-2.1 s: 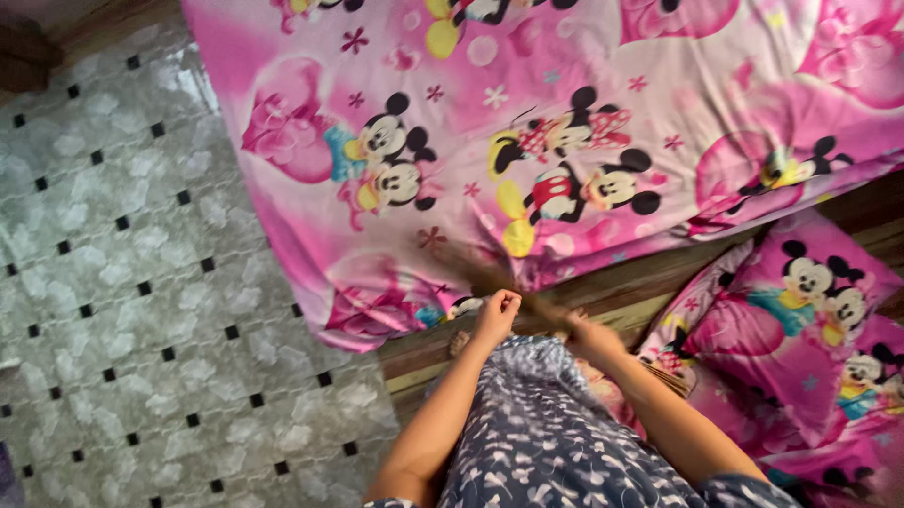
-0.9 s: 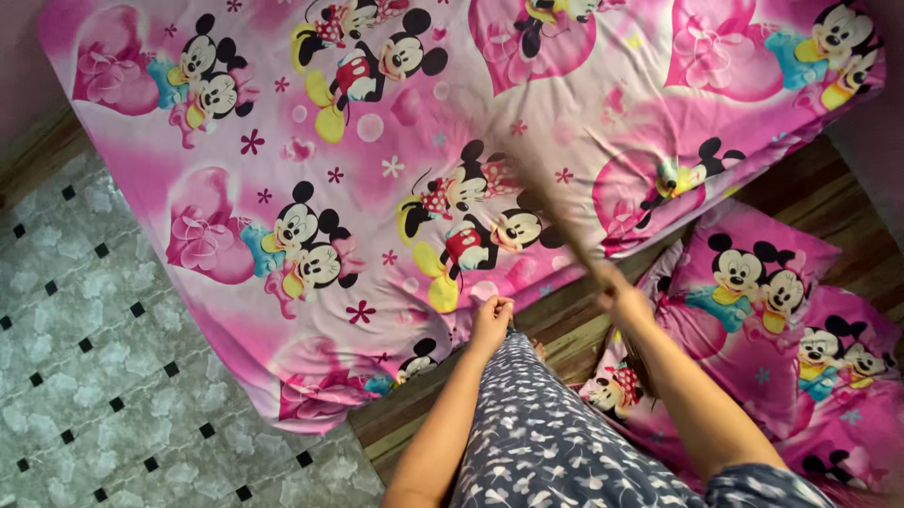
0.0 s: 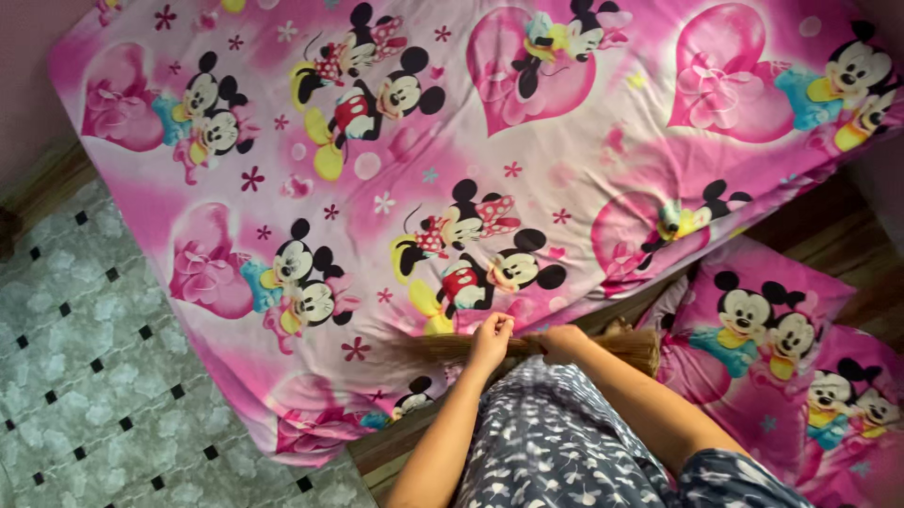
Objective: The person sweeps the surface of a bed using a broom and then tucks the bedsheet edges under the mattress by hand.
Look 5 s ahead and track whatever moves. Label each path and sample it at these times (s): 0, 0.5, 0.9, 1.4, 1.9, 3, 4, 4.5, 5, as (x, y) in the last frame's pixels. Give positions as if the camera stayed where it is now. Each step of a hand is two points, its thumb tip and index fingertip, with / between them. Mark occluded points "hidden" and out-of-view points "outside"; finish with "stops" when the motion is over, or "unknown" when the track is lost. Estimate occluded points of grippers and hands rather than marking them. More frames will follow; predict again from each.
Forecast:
brown stick broom: (528, 346) (593, 342) (795, 253) (743, 248) (698, 233) (707, 146) (657, 152) (660, 123) (686, 127)
left hand: (512, 321)/(512, 321) (600, 300)/(600, 301) (652, 280)/(649, 282) (666, 284)/(663, 286) (659, 264)/(657, 266) (701, 182)/(700, 184) (689, 164)/(687, 166) (681, 176)/(680, 178) (675, 190)/(674, 190)
right hand: (544, 353)/(522, 337) (608, 344)/(600, 329) (782, 277)/(786, 269) (746, 275)/(757, 267) (708, 267)/(710, 264) (742, 169)/(729, 166) (696, 160)/(693, 155) (703, 150)/(710, 150) (712, 158)/(712, 162)

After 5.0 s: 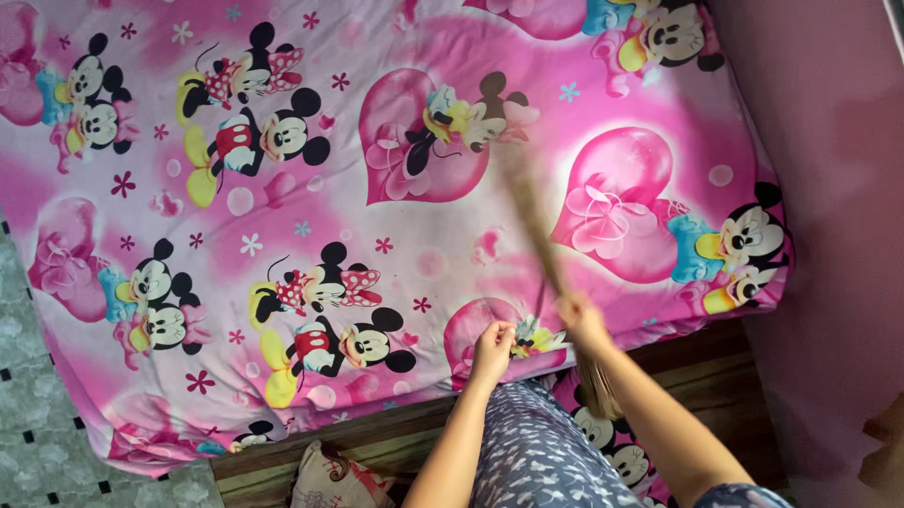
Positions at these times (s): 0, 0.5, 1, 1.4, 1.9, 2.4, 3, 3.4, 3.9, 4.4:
brown stick broom: (548, 262) (602, 304) (639, 376) (642, 408) (436, 455) (465, 409) (396, 447) (391, 358) (339, 370) (284, 355)
left hand: (512, 330)/(514, 328) (513, 353)/(514, 352) (505, 411)/(506, 410) (496, 429)/(497, 426) (474, 436)/(475, 436) (443, 441)/(447, 441) (385, 476)/(390, 474) (338, 494)/(345, 489) outside (275, 493)/(283, 490)
right hand: (561, 305)/(564, 306) (591, 334)/(596, 335) (614, 403)/(615, 412) (623, 423)/(621, 431) (484, 470)/(482, 454) (470, 436)/(474, 418) (403, 472)/(412, 458) (386, 401)/(394, 396) (342, 403)/(351, 398) (301, 390)/(312, 387)

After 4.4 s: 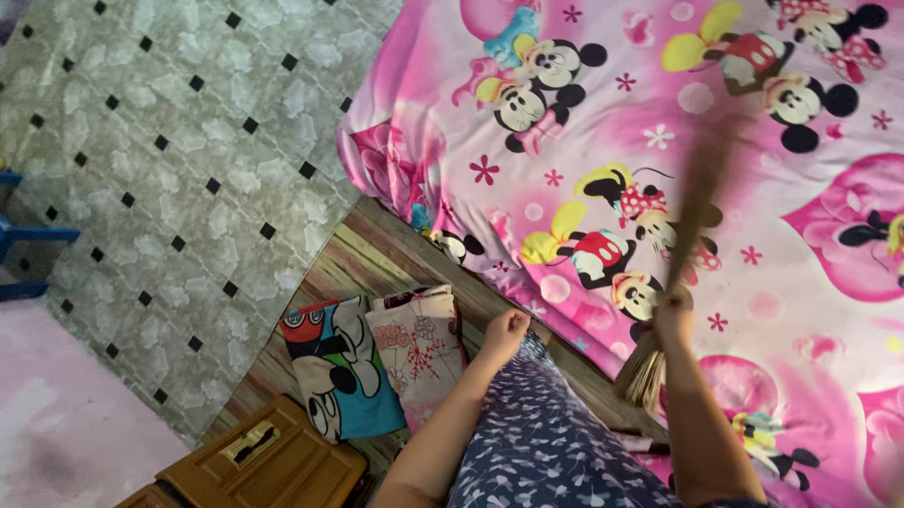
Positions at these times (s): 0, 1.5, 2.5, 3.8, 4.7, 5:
brown stick broom: (682, 254) (442, 231) (463, 223) (408, 172) (420, 154) (489, 160)
left hand: (528, 319)/(525, 320) (442, 249)/(441, 253) (444, 207)/(447, 210) (332, 176)/(334, 181) (348, 125)/(349, 131) (358, 114)/(361, 117)
right hand: (655, 287)/(662, 293) (461, 259)/(468, 253) (478, 243)/(481, 240) (398, 212)/(414, 202) (403, 160)/(414, 165) (458, 166)/(465, 166)

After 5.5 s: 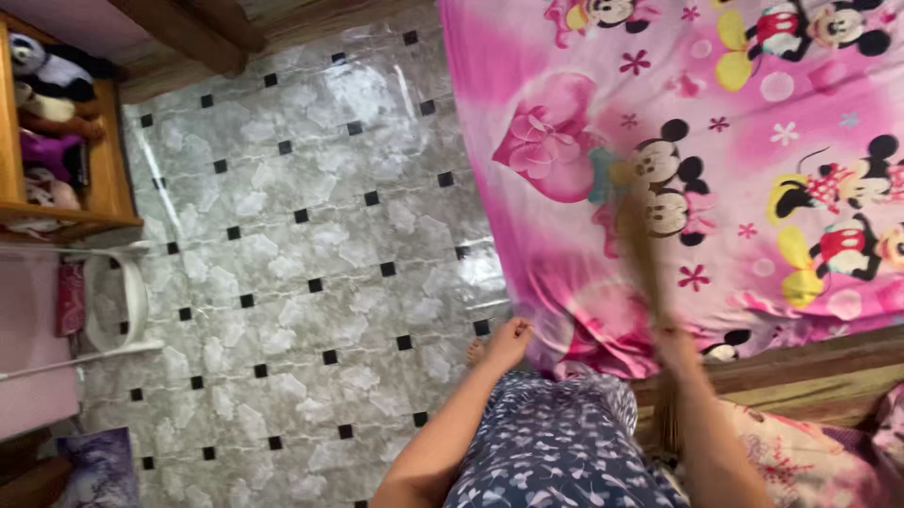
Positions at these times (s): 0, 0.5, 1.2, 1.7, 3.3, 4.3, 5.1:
brown stick broom: (653, 289) (587, 269) (709, 240) (672, 190) (545, 79) (517, 48) (569, 2)
left hand: (531, 328)/(528, 325) (506, 323)/(506, 322) (523, 239)/(522, 241) (526, 214)/(523, 218) (475, 98)/(475, 105) (495, 60)/(494, 69) (485, 5)/(486, 14)
right hand: (644, 319)/(649, 329) (587, 312)/(591, 299) (665, 247)/(668, 252) (643, 224)/(659, 217) (534, 112)/(542, 116) (521, 69)/(528, 66) (556, 24)/(557, 25)

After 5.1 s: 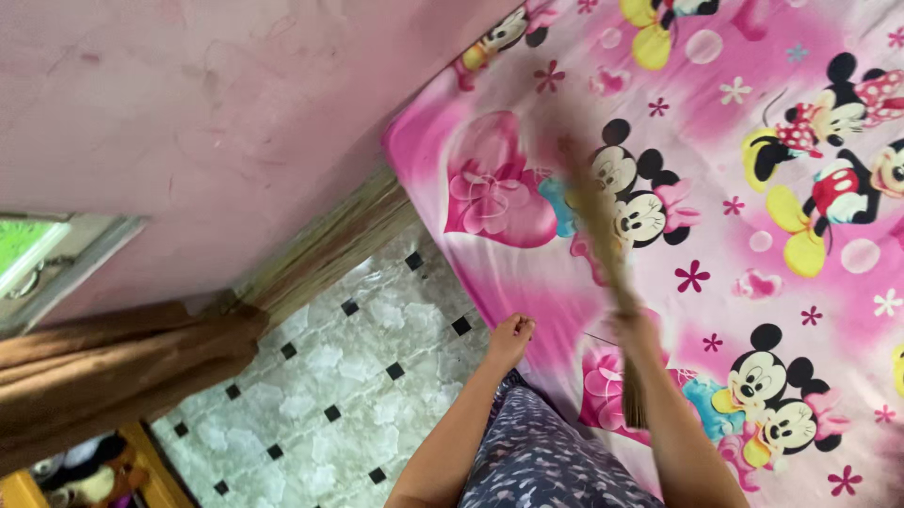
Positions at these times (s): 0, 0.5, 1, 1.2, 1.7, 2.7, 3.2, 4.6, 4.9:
brown stick broom: (616, 279) (558, 285) (559, 298) (674, 333) (567, 346) (577, 262) (608, 248) (490, 385) (588, 496)
left hand: (532, 324)/(532, 324) (548, 322)/(548, 321) (566, 338)/(566, 339) (572, 338)/(571, 338) (570, 371)/(569, 370) (514, 269)/(515, 272) (497, 247)/(499, 250) (498, 389)/(499, 390) (506, 401)/(507, 401)
right hand: (616, 316)/(612, 305) (585, 316)/(588, 308) (573, 335)/(574, 328) (658, 373)/(649, 368) (577, 393)/(581, 387) (562, 288)/(570, 282) (574, 257)/(573, 262) (479, 415)/(488, 409) (538, 467)/(544, 470)

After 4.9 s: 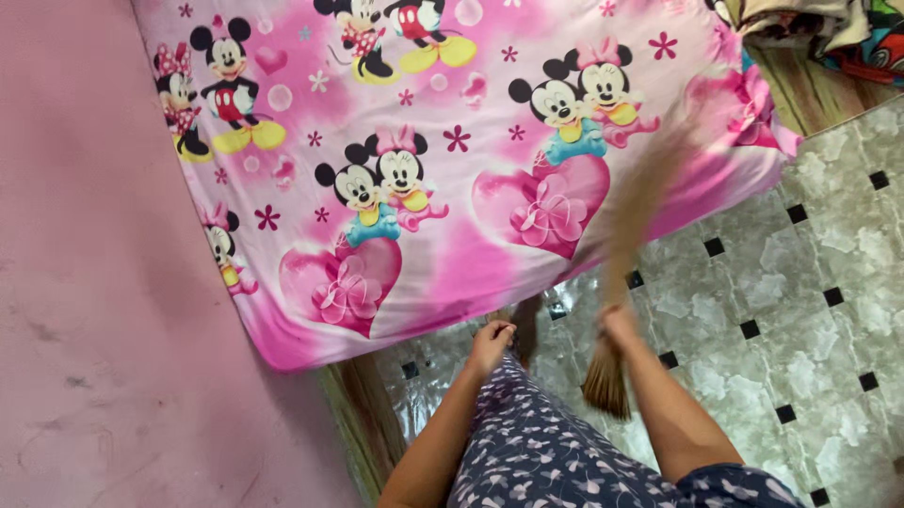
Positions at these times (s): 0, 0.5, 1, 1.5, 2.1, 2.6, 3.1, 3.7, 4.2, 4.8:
brown stick broom: (617, 271) (656, 228) (655, 189) (646, 159) (676, 119) (657, 202) (690, 211) (750, 156) (774, 177) (791, 178)
left hand: (511, 326)/(515, 324) (522, 284)/(524, 289) (537, 241)/(537, 246) (602, 211)/(603, 216) (616, 211)/(619, 214) (671, 232)/(674, 231) (720, 208)/(719, 208) (774, 162)/(773, 160) (792, 164)/(789, 163) (820, 182)/(815, 179)
right hand: (584, 310)/(589, 305) (608, 273)/(614, 269) (636, 229)/(642, 216) (664, 195)/(662, 194) (690, 150)/(682, 143) (700, 205)/(696, 198) (752, 209)/(722, 197) (801, 146)/(765, 141) (819, 158)/(785, 153) (850, 167)/(805, 157)

